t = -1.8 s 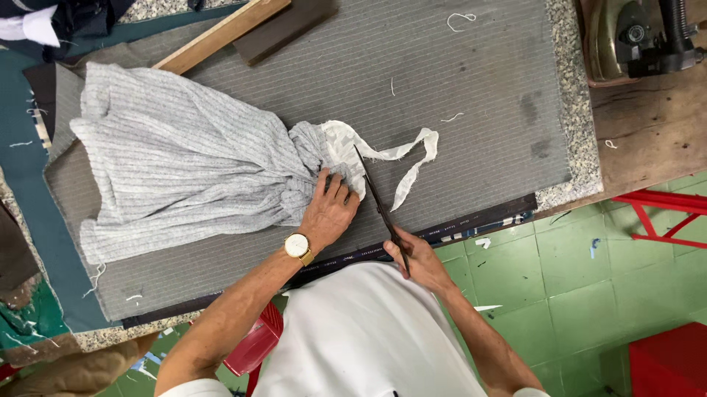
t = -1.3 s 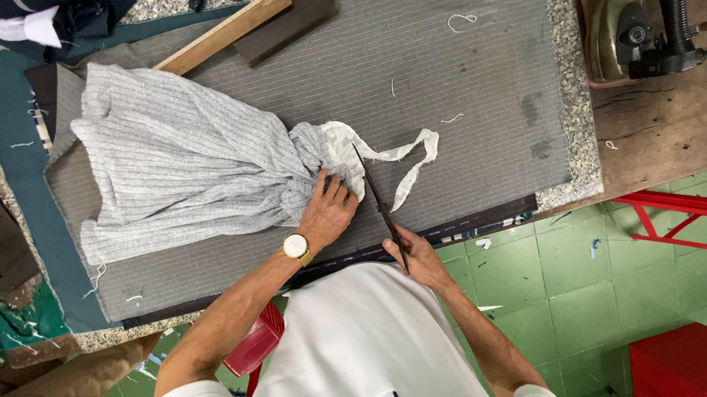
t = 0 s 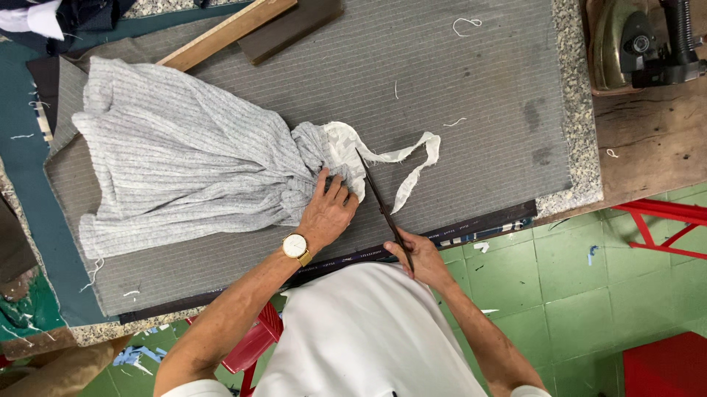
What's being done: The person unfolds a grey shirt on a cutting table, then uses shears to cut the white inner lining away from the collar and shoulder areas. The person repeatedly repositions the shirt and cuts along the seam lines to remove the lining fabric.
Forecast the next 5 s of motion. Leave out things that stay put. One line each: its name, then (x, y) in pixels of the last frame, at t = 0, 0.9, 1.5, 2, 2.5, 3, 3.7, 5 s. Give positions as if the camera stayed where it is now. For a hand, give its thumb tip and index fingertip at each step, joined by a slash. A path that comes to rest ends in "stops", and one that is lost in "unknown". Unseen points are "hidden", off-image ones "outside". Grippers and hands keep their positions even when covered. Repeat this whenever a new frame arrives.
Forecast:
large dark tailor's shears: (386, 212) (390, 196) (392, 188) (389, 180) (462, 168) (405, 186) (402, 182) (401, 188)
left hand: (353, 202)/(351, 197) (355, 201)/(351, 197) (353, 202)/(350, 197) (354, 202)/(350, 198) (362, 212)/(347, 209) (327, 155)/(327, 147) (322, 170)/(324, 165) (339, 188)/(342, 168)
right hand: (384, 244)/(388, 229) (395, 224)/(397, 213) (398, 215)/(401, 207) (397, 210)/(398, 199) (469, 201)/(466, 192) (416, 210)/(417, 195) (413, 209)/(413, 200) (417, 212)/(422, 200)

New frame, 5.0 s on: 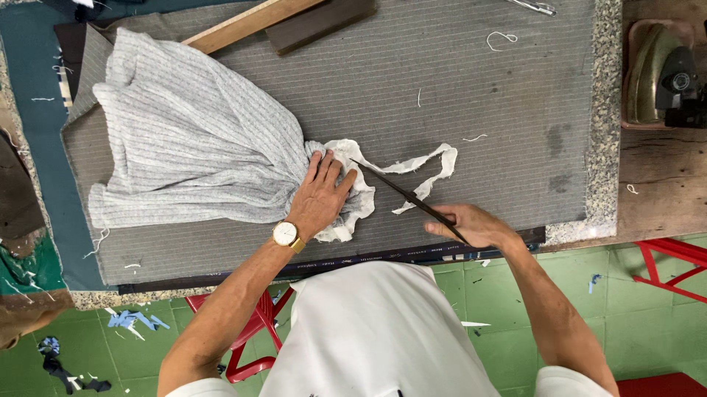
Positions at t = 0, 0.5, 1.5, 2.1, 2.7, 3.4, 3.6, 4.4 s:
large dark tailor's shears: (411, 198) (422, 223) (401, 197) (394, 191) (384, 184) (511, 142) (519, 141) (509, 133)
white lining fabric strip: (424, 161) (424, 161) (424, 161) (424, 161) (424, 161) (424, 161) (446, 153) hidden
left hand: (348, 190)/(354, 171) (347, 191)/(357, 172) (347, 191)/(350, 180) (349, 191)/(350, 179) (348, 191)/(351, 181) (407, 172)/(407, 143) (434, 168)/(426, 137) (334, 222)/(334, 178)
right hand: (424, 225)/(430, 213) (431, 254)/(433, 235) (409, 226)/(409, 214) (400, 219)/(405, 208) (389, 214)/(393, 204) (494, 178)/(513, 171) (504, 175)/(523, 166) (440, 188)/(439, 165)

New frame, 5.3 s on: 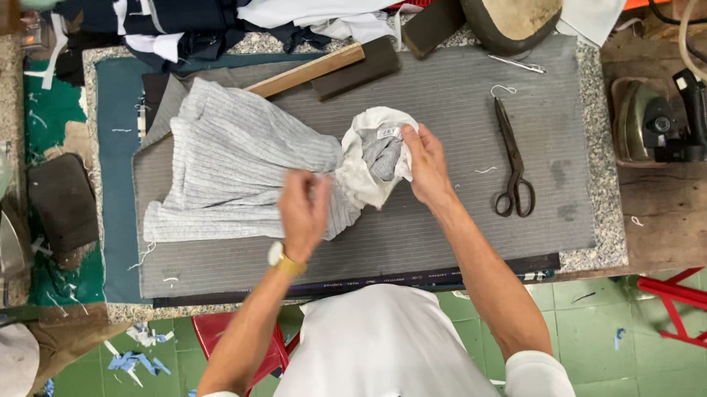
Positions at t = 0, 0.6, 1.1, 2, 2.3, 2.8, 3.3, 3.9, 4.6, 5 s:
grey ribbed shirt with white lining: (276, 163) (316, 151) (302, 165) (286, 170) (232, 176) (312, 159) (309, 169) (317, 162) (309, 165) (311, 166)
left hand: (333, 179)/(320, 176) (337, 188)/(335, 183) (289, 166)/(297, 166) (213, 201)/(217, 193) (151, 149)/(152, 143) (379, 90)/(376, 81) (361, 205)/(367, 186) (364, 163)/(372, 143) (385, 188)/(394, 158) (384, 197)/(382, 174)
right hand: (403, 124)/(394, 125) (486, 101)/(471, 104) (399, 165)/(414, 138) (310, 192)/(298, 179) (281, 213)/(276, 218) (427, 166)/(431, 158) (389, 202)/(386, 194) (389, 231)/(389, 217) (375, 242)/(379, 205) (471, 206)/(476, 187)

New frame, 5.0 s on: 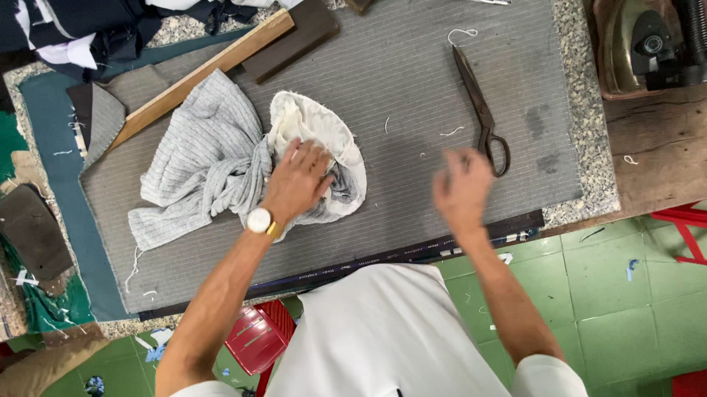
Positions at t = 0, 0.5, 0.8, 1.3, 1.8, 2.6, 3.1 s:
grey ribbed shirt with white lining: (245, 165) (240, 166) (241, 164) (239, 164) (235, 166) stops
large dark tailor's shears: (485, 116) (480, 114) (482, 122) (415, 219) (383, 215) (379, 212) (378, 201)
left hand: (338, 182)/(332, 157) (359, 182)/(347, 155) (364, 192)/(351, 168) (351, 206)/(348, 196) stops
right hand: (435, 175)/(437, 153) (478, 166)/(485, 146) (479, 172)/(488, 143) (431, 241)/(420, 240) (390, 249)/(396, 232) (378, 247)/(389, 231) (383, 232)/(386, 220)

